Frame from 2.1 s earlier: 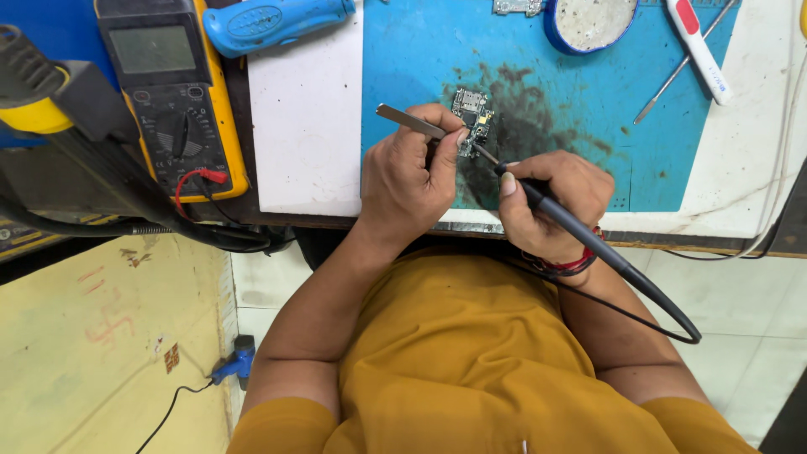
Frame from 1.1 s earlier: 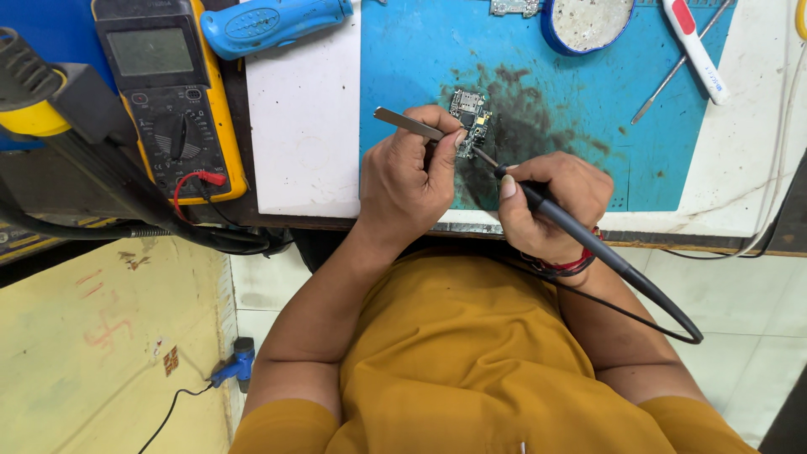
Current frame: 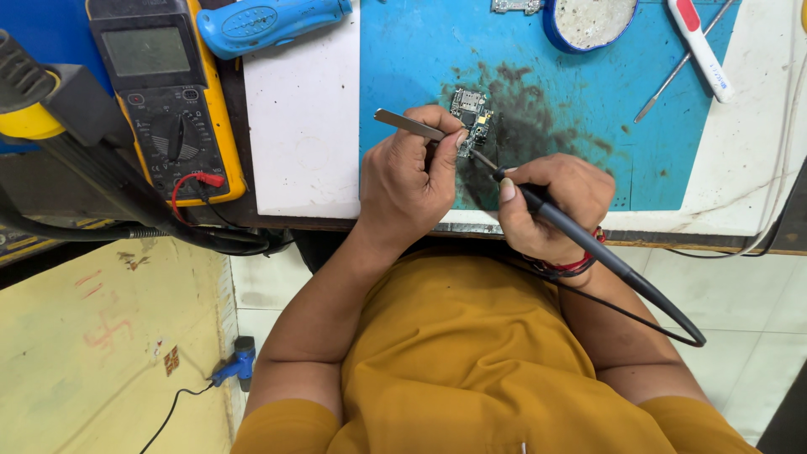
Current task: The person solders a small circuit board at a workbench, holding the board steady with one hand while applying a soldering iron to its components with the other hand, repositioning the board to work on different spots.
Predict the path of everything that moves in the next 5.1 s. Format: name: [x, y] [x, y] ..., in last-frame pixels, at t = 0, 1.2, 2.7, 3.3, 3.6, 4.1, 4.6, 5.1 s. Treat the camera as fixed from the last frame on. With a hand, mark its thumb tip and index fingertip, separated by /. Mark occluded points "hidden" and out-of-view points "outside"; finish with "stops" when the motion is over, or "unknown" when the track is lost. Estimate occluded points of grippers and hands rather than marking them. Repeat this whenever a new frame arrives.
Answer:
small green circuit board: [470, 120] [458, 119] [468, 142] stops
metal tweezers: [417, 127] [349, 134] [411, 127] stops
dark grey soldering iron: [569, 224] [486, 159] [564, 199] stops
left hand: [462, 131]/[450, 126] [395, 122]/[377, 110] [457, 124]/[449, 124] stops
right hand: [509, 178]/[519, 178] [439, 150]/[480, 94] [509, 151]/[515, 155] stops

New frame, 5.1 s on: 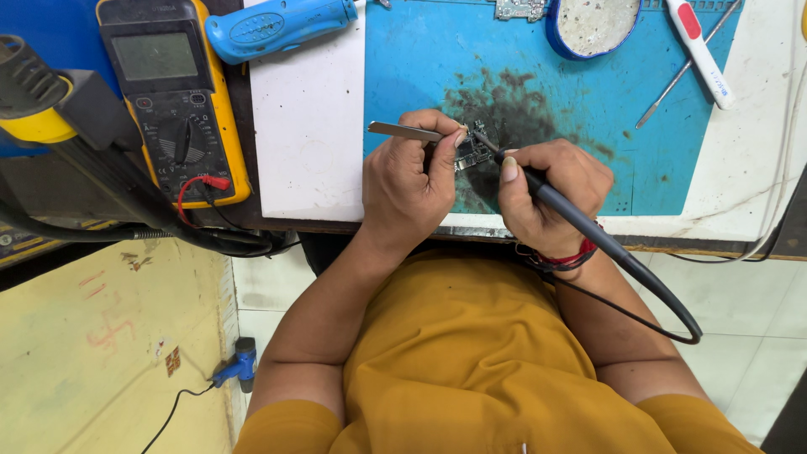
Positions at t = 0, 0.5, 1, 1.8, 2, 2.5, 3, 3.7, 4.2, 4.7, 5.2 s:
metal tweezers: [415, 134] [416, 134] [415, 132] [382, 138] [395, 135] [414, 137] stops
dark grey soldering iron: [564, 208] [564, 209] [566, 209] [544, 183] [548, 190] [545, 216] stops
left hand: [460, 131]/[451, 131] [460, 131]/[451, 131] [460, 129]/[450, 126] [436, 131]/[424, 117] [445, 133]/[434, 123] [453, 134]/[443, 131] stops
right hand: [510, 158]/[517, 162] [513, 158]/[522, 162] [515, 159]/[522, 161] [509, 159]/[564, 130] [506, 150]/[526, 136] [489, 167]/[501, 162] stops

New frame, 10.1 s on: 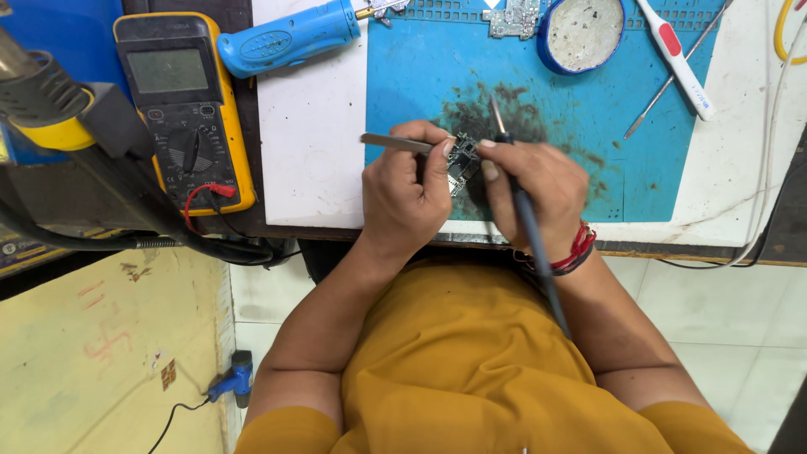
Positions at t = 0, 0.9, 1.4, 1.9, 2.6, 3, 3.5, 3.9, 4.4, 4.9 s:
small green circuit board: [462, 160] [454, 148] [458, 141] [459, 142] [460, 143] [459, 142] [458, 139] [465, 140] stops
metal tweezers: [406, 145] [373, 144] [406, 139] [416, 141] [418, 141] [419, 142] [407, 140] [394, 140] [410, 141] [413, 139]
dark grey soldering iron: [525, 208] [496, 191] [580, 199] [576, 208] [576, 209] [574, 209] [508, 208] [546, 200] [563, 223] [562, 222]
left hand: [445, 143]/[438, 140] [428, 139]/[415, 132] [454, 142]/[444, 139] [459, 145]/[449, 140] [460, 145]/[449, 140] [461, 145]/[449, 140] [448, 138]/[439, 135] [443, 138]/[434, 130] [452, 142]/[444, 137] [453, 142]/[444, 137]
right hand: [487, 158]/[485, 141] [461, 181]/[479, 136] [524, 163]/[530, 152] [512, 169]/[515, 173] [510, 167]/[516, 176] [509, 167]/[516, 174] [488, 171]/[485, 156] [509, 156]/[534, 136] [497, 180]/[502, 181] [497, 177]/[503, 181]

